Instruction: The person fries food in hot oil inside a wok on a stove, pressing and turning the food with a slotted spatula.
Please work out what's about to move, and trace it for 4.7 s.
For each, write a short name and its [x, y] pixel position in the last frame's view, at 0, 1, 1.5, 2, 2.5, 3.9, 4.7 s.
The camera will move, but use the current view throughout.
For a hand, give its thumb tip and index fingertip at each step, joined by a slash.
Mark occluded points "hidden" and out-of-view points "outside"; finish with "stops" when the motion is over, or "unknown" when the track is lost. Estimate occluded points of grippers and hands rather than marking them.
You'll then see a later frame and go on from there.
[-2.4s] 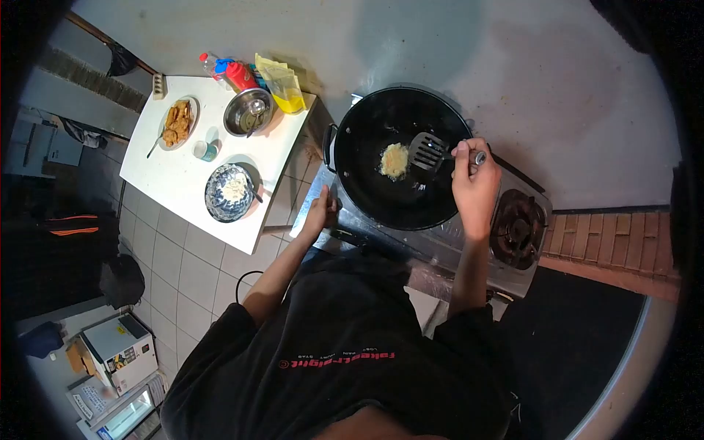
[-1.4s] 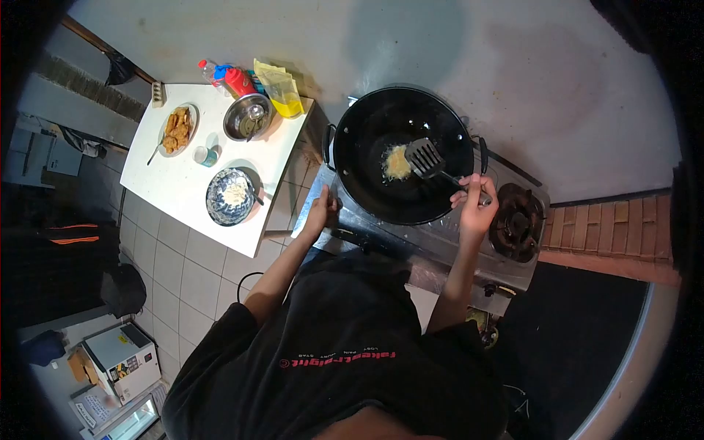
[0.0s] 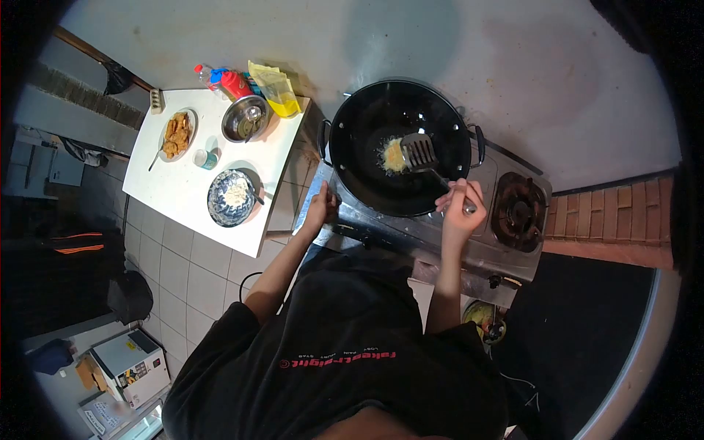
slotted metal spatula: [430, 167] [413, 168] [413, 166] [407, 167] [408, 167] [438, 162] [438, 151]
left hand: [324, 180]/[327, 206] [323, 180]/[329, 207] [324, 180]/[330, 206] [324, 180]/[334, 206] [324, 180]/[334, 206] [329, 178]/[333, 201] [325, 170]/[321, 170]
right hand: [460, 180]/[449, 188] [432, 174]/[424, 185] [429, 173]/[425, 184] [429, 173]/[424, 181] [428, 173]/[422, 184] [457, 184]/[448, 192] [438, 180]/[437, 184]

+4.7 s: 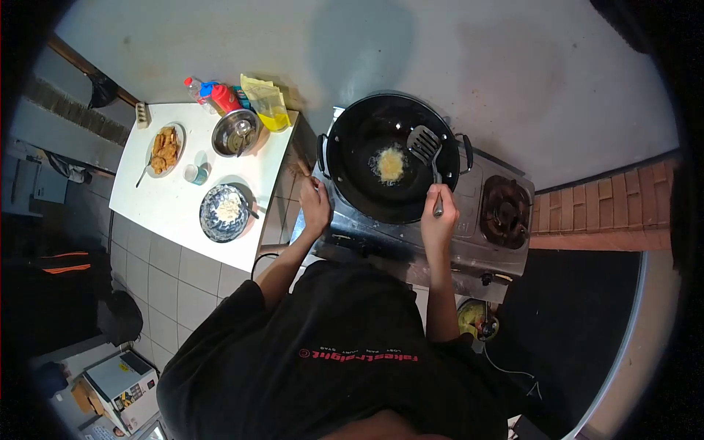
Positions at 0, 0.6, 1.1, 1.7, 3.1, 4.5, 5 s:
slotted metal spatula: [432, 161] [430, 163] [437, 164] [443, 156] [438, 156] [416, 146] [428, 148]
right hand: [434, 188]/[433, 191] [436, 189]/[435, 193] [439, 185]/[438, 188] [441, 181]/[440, 182] [432, 186]/[433, 189] [426, 176]/[423, 171] [435, 178]/[433, 175]

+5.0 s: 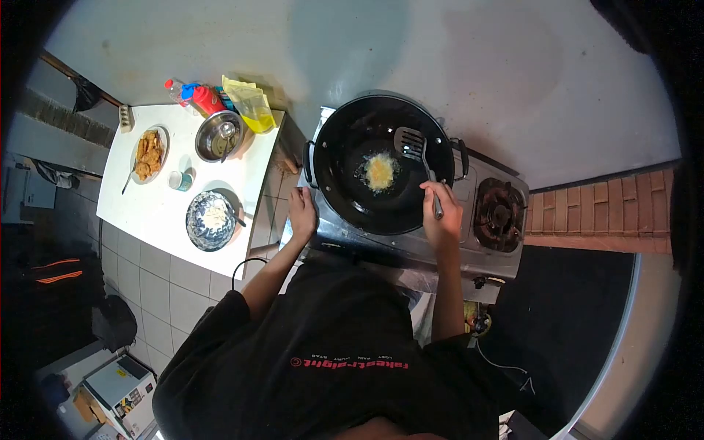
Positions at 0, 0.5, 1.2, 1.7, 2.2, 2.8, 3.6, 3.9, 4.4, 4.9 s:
slotted metal spatula: [422, 158] [412, 162] [416, 181] [417, 176] [397, 189] [402, 186] [413, 185] stops
right hand: [430, 190]/[427, 187] [419, 195]/[418, 191] [422, 198]/[424, 201] [421, 199]/[424, 200] [424, 206]/[417, 211] [427, 202]/[422, 215] [429, 206]/[428, 213] [425, 205]/[424, 213] [423, 202]/[422, 212] [424, 197]/[424, 208]

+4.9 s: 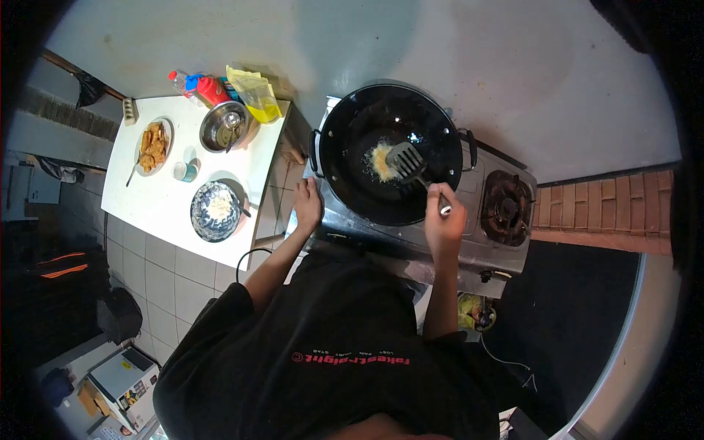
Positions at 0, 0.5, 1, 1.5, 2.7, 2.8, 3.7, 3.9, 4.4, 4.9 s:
slotted metal spatula: [418, 175] [424, 172] [400, 174] [403, 170] [426, 175] [427, 176] [433, 169] [432, 168] [416, 157] [413, 161]
right hand: [432, 187]/[431, 199] [442, 187]/[438, 197] [430, 180]/[423, 193] [442, 180]/[436, 193] [437, 198]/[435, 207] [438, 199]/[436, 207] [433, 195]/[434, 202] [431, 196]/[434, 200] [428, 176]/[428, 183] [435, 182]/[431, 192]

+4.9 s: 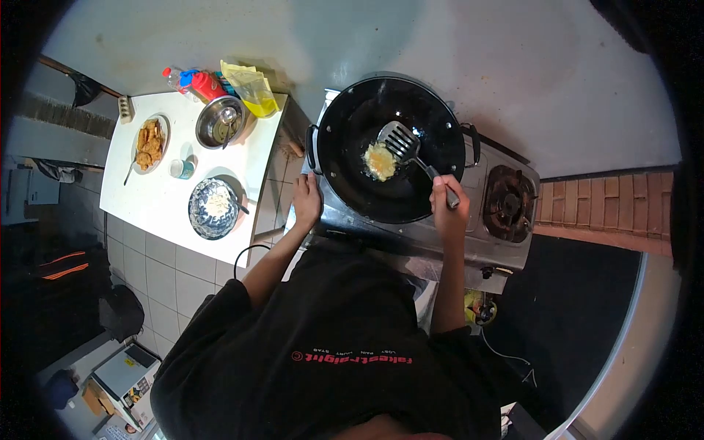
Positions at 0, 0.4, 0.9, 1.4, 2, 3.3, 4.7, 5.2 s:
slotted metal spatula: [415, 157] [421, 160] [436, 160] [422, 164] [430, 160] [428, 172] [426, 159] [415, 162]
right hand: [437, 179]/[433, 190] [441, 182]/[437, 193] [443, 185]/[445, 193] [429, 187]/[432, 194] [440, 190]/[436, 185] [442, 202]/[439, 199] [440, 180]/[437, 177] [446, 180]/[436, 181]

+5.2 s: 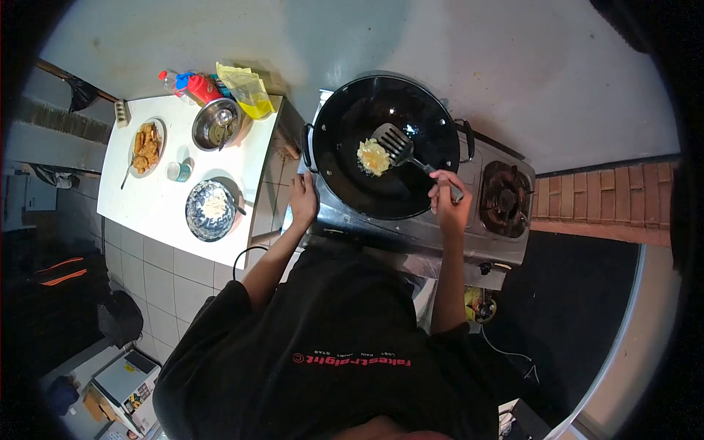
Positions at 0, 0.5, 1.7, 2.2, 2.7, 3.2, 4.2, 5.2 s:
slotted metal spatula: [410, 157] [415, 161] [430, 156] [431, 174] [421, 185] [424, 158] [432, 160] [424, 170]
right hand: [441, 175]/[431, 176] [444, 183]/[435, 184] [439, 184]/[439, 180] [444, 187]/[445, 187] [447, 167]/[448, 181] [438, 154]/[445, 166] [445, 180]/[445, 180] [432, 171]/[441, 185]

